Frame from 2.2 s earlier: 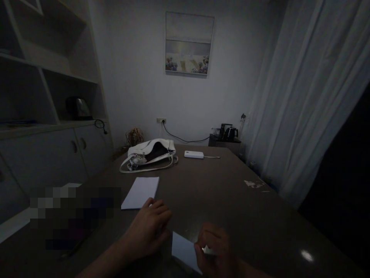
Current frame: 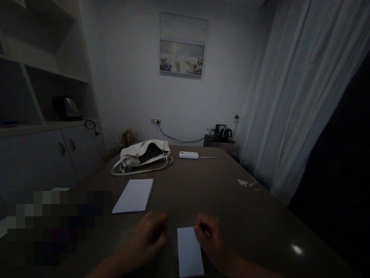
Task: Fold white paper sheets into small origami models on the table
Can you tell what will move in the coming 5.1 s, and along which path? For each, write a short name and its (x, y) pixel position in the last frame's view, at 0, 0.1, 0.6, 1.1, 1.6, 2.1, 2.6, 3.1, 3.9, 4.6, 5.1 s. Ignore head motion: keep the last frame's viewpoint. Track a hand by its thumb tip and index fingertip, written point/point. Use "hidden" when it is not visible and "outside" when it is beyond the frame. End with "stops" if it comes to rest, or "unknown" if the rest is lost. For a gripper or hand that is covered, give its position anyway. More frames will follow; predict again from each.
folded white paper: (190, 251) (188, 250) (183, 259) (174, 253) (177, 243) (174, 235) (180, 238) (179, 237) (178, 246) stops
left hand: (164, 235)/(166, 239) (171, 227)/(172, 233) (177, 237)/(178, 242) (169, 227)/(167, 235) (174, 224)/(177, 230) (177, 238)/(180, 227) (180, 234)/(180, 225) (176, 222)/(177, 216) (167, 234)/(165, 232) (172, 247)/(180, 243) (176, 249)/(185, 250)
right hand: (194, 226)/(200, 238) (193, 226)/(197, 237) (188, 236)/(185, 236) (192, 229)/(191, 232) (185, 223)/(186, 229) (186, 225)/(181, 215) (185, 232)/(181, 212) (185, 228)/(183, 214) (186, 239)/(180, 234) stops

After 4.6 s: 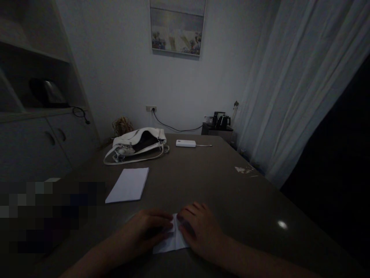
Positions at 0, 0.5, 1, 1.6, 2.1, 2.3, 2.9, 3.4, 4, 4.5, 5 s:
left hand: (167, 234)/(177, 229) (172, 236)/(181, 236) (172, 237)/(178, 242) (172, 236)/(176, 245) (173, 236)/(175, 248) (173, 237)/(175, 248) (172, 237)/(175, 247) (170, 238)/(177, 242) (168, 231)/(176, 234) (171, 214)/(169, 215) (172, 216)/(168, 218)
right hand: (182, 226)/(177, 219) (182, 226)/(178, 220) (182, 225)/(178, 220) (182, 225)/(175, 217) (182, 225)/(174, 219) (181, 226)/(175, 220) (181, 225)/(175, 220) (176, 229)/(174, 219) (175, 230)/(174, 220) stops

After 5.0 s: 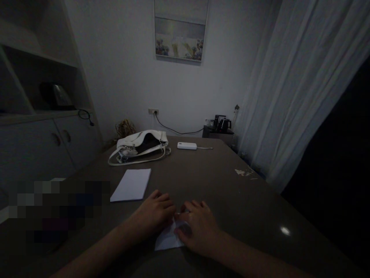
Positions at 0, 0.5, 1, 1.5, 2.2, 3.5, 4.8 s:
folded white paper: (173, 234) (173, 234) (173, 233) (174, 233) (173, 233) (173, 233) (181, 229)
left hand: (173, 216)/(170, 218) (167, 225)/(166, 225) (159, 229)/(159, 230) (162, 226)/(159, 225) (175, 213)/(169, 215) (167, 219)/(168, 221) (173, 230)/(179, 225)
right hand: (176, 231)/(175, 222) (177, 231)/(175, 220) (177, 232)/(175, 219) (177, 232)/(174, 219) (176, 232)/(175, 219) (177, 231)/(177, 217) (187, 218)/(190, 209)

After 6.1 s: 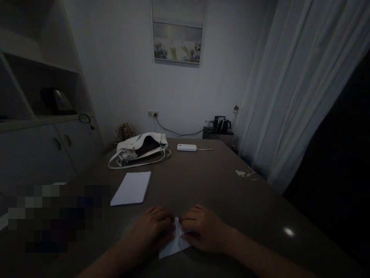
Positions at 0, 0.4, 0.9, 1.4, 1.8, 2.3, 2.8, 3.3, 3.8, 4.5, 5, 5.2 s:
right hand: (186, 238)/(185, 235) (185, 239)/(185, 235) (184, 238)/(182, 236) (183, 237)/(183, 237) (184, 237)/(183, 238) (185, 240)/(185, 239) (183, 216)/(186, 212) (178, 218)/(182, 213) (183, 223)/(190, 218) (195, 235)/(203, 227) (199, 217)/(202, 214) (188, 221)/(188, 221)

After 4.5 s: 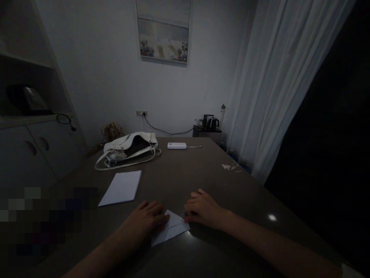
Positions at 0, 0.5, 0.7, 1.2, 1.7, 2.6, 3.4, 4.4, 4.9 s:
left hand: (163, 222)/(170, 220) (164, 221)/(168, 221) (165, 221)/(167, 221) (164, 225)/(172, 219) (163, 229)/(175, 218) (163, 237)/(164, 231) (161, 230)/(165, 231) (163, 221)/(163, 225) (161, 223)/(162, 223)
right hand: (184, 224)/(192, 216) (188, 208)/(190, 205) (178, 212)/(178, 212) (177, 225)/(177, 227) (172, 244)/(174, 228) (177, 243)/(179, 230) (178, 224)/(179, 227) (175, 222)/(174, 223) (175, 222)/(174, 221)

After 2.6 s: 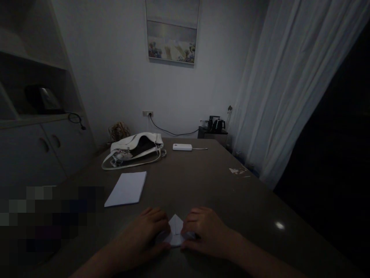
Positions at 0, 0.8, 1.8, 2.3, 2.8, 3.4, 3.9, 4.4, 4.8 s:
left hand: (168, 246)/(169, 238) (166, 238)/(170, 238) (168, 227)/(168, 231) (166, 229)/(167, 229) (164, 233)/(176, 238) (170, 236)/(170, 245) (171, 235)/(170, 245) (169, 238)/(171, 247) (169, 240)/(171, 248)
right hand: (183, 253)/(185, 238) (184, 231)/(184, 234) (181, 229)/(180, 229) (181, 229)/(179, 228) (180, 228)/(176, 232) (193, 233)/(178, 239) (207, 227)/(197, 234) (183, 229)/(182, 227) (180, 234)/(179, 231)

